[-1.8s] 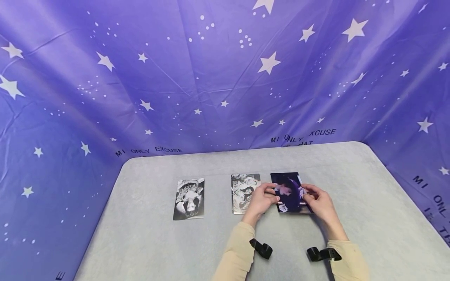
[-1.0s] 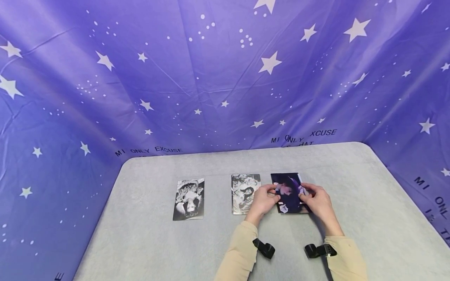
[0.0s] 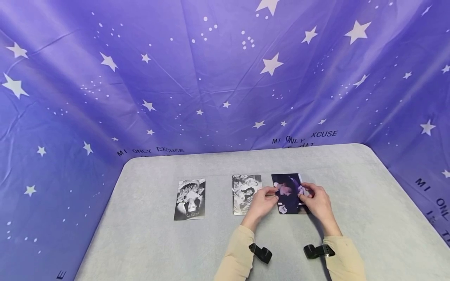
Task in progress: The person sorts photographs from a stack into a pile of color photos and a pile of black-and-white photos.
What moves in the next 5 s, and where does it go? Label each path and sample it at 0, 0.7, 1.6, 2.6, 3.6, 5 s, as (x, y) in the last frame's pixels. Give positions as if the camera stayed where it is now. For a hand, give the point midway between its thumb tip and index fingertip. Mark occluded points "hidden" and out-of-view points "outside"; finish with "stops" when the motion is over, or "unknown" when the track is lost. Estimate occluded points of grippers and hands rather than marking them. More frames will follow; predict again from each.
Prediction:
black-and-white photo of a long-haired woman: (247, 194) (247, 194) (247, 194) (245, 196) (239, 198) (220, 199)
left hand: (281, 195) (250, 195) (234, 195) (233, 196) (225, 199) (208, 200)
right hand: (306, 190) (290, 193) (269, 198) (264, 197) (255, 197) (237, 198)

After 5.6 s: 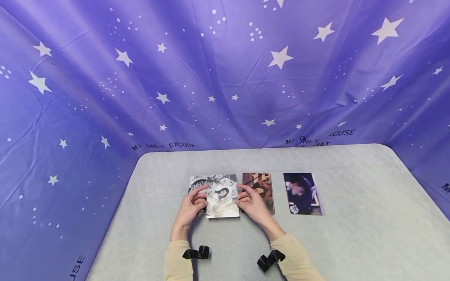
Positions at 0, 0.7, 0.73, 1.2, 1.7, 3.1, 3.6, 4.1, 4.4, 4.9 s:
black-and-white photo of a long-haired woman: (223, 196) (209, 195) (208, 195) (204, 196) stops
left hand: (210, 196) (197, 195) (197, 195) (192, 196) (189, 197) (194, 195) (203, 193) (215, 192) (224, 193) (238, 195)
right hand: (239, 196) (227, 194) (226, 195) (221, 196) (217, 196) (226, 195) (241, 190) (255, 189) (263, 188) (273, 190)

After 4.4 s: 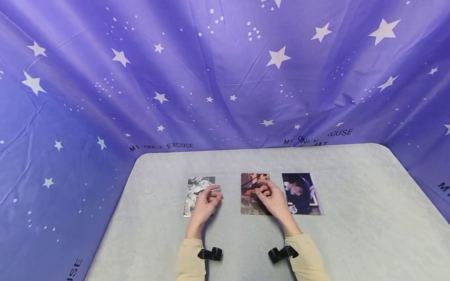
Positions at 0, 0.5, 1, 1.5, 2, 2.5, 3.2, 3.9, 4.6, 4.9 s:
orange-brown color photo: (256, 194) (256, 194) (256, 194) (257, 194) (257, 196) (259, 195) (268, 195) (278, 195) (291, 195) (296, 195)
left hand: (222, 194) (237, 195) (242, 196) (243, 197) (243, 197) (245, 196) (258, 192) (266, 193) (280, 195) (285, 194)
right hand: (261, 189) (272, 190) (273, 193) (275, 194) (276, 195) (277, 196) (286, 194) (295, 193) (308, 194) (314, 193)

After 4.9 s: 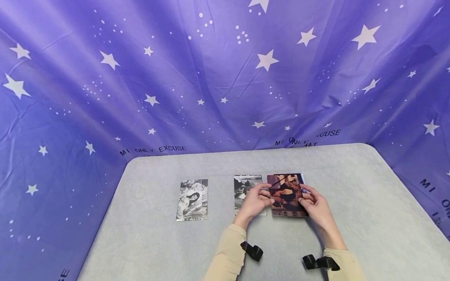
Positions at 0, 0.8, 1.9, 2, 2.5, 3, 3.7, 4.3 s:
left hand: (277, 195) (283, 195) (277, 197) (274, 197) (260, 196) (247, 195) (237, 196) (237, 196)
right hand: (305, 193) (310, 195) (311, 193) (310, 192) (296, 192) (281, 194) (267, 199) (267, 200)

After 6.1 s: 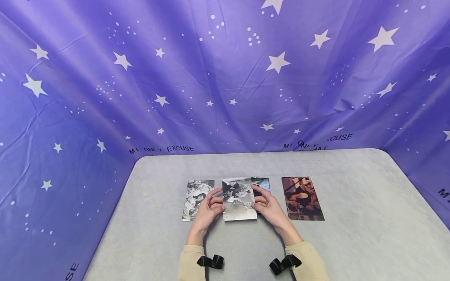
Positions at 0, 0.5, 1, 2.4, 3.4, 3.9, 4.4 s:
black-and-white outdoor scene photo: (239, 199) (230, 199) (225, 200) (199, 201) stops
left hand: (226, 200) (217, 199) (211, 201) (188, 203) stops
right hand: (255, 197) (248, 197) (241, 198) (216, 199) (214, 201) (216, 203) (224, 205)

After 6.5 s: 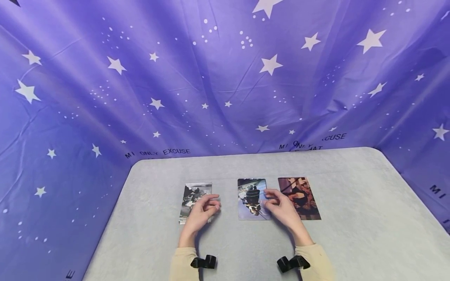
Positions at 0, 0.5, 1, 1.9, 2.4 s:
left hand: (221, 204) (236, 204) (240, 201) (240, 202) (245, 204)

